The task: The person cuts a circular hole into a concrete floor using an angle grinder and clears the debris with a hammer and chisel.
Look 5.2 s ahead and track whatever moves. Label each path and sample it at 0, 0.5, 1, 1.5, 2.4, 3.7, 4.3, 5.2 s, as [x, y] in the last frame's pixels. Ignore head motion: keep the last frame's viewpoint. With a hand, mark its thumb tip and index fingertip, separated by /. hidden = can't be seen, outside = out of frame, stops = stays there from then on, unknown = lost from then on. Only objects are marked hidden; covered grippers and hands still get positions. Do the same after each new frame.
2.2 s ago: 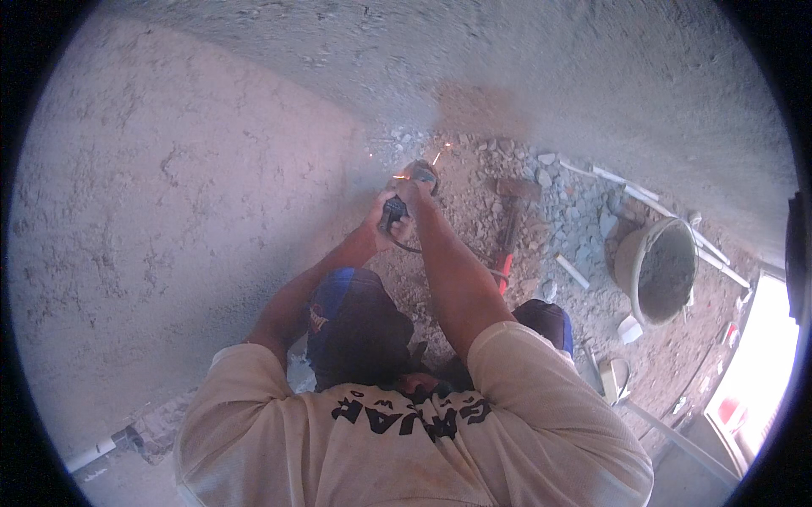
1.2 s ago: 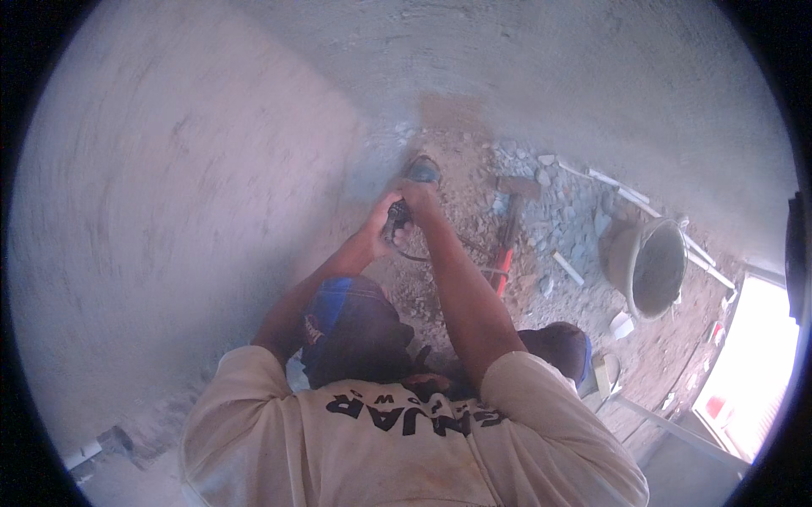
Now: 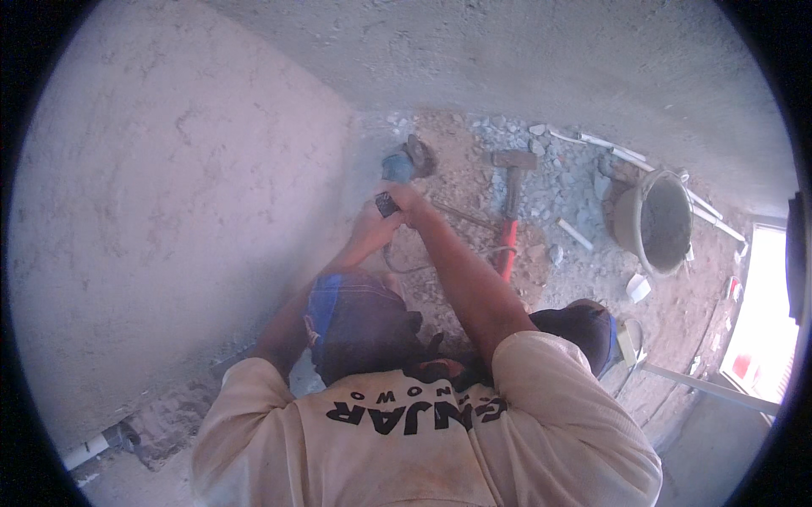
left hand: [406, 216]/[396, 214] [388, 193]/[393, 204] [390, 186]/[378, 196] [394, 170]/[393, 183] [387, 166]/[390, 180] [389, 169]/[390, 183] [378, 181]/[382, 196] [370, 221]/[385, 222]
right hand: [378, 192]/[376, 192] [377, 183]/[370, 189] [375, 178]/[369, 181] [380, 169]/[375, 175] [384, 159]/[379, 164] [381, 159]/[380, 167] [368, 171]/[368, 180] [380, 180]/[380, 185]

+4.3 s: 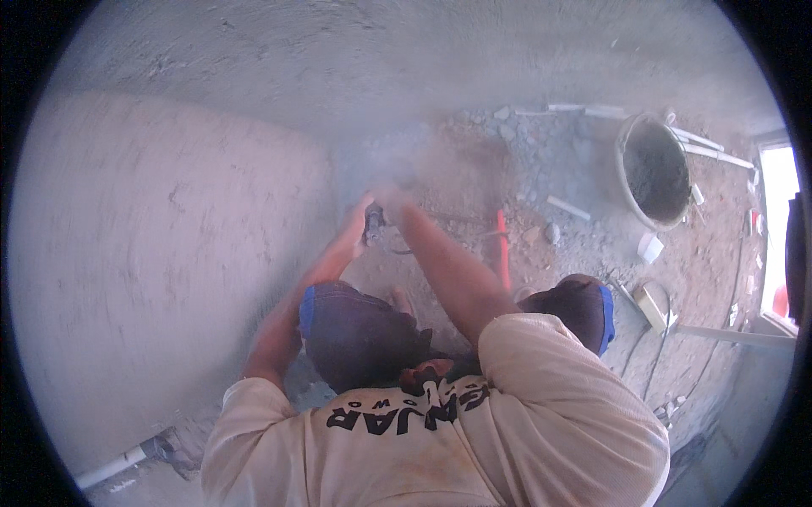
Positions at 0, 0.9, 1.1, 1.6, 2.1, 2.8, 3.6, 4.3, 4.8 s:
blue and black angle grinder: [382, 203] [383, 192] [390, 190] [421, 141] [409, 166] hidden hidden hidden hidden
left hand: [370, 196]/[378, 209] [365, 234]/[382, 233] [401, 240]/[401, 228] [347, 260]/[350, 253] [217, 405]/[201, 405] [236, 364]/[225, 375] [246, 374]/[234, 390] [274, 341]/[252, 345] [277, 340]/[255, 341]
right hand: [366, 188]/[368, 196] [371, 195]/[373, 199] [382, 192]/[384, 194] [437, 158]/[433, 133] [432, 160]/[403, 148] unknown

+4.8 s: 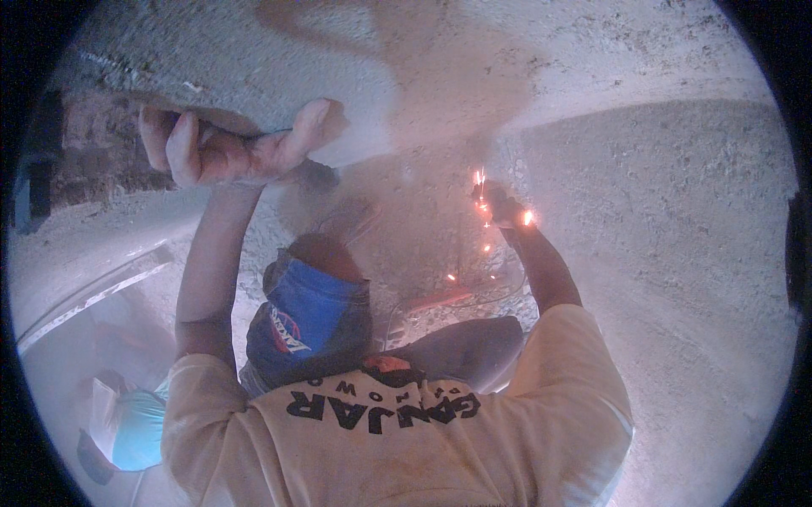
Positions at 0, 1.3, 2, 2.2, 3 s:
blue and black angle grinder: hidden [524, 228] [536, 322] [527, 338] [513, 340]
left hand: [330, 142]/[319, 110] [298, 123]/[278, 97] [464, 318]/[479, 305] [470, 348]/[483, 330] [470, 287]/[473, 274]

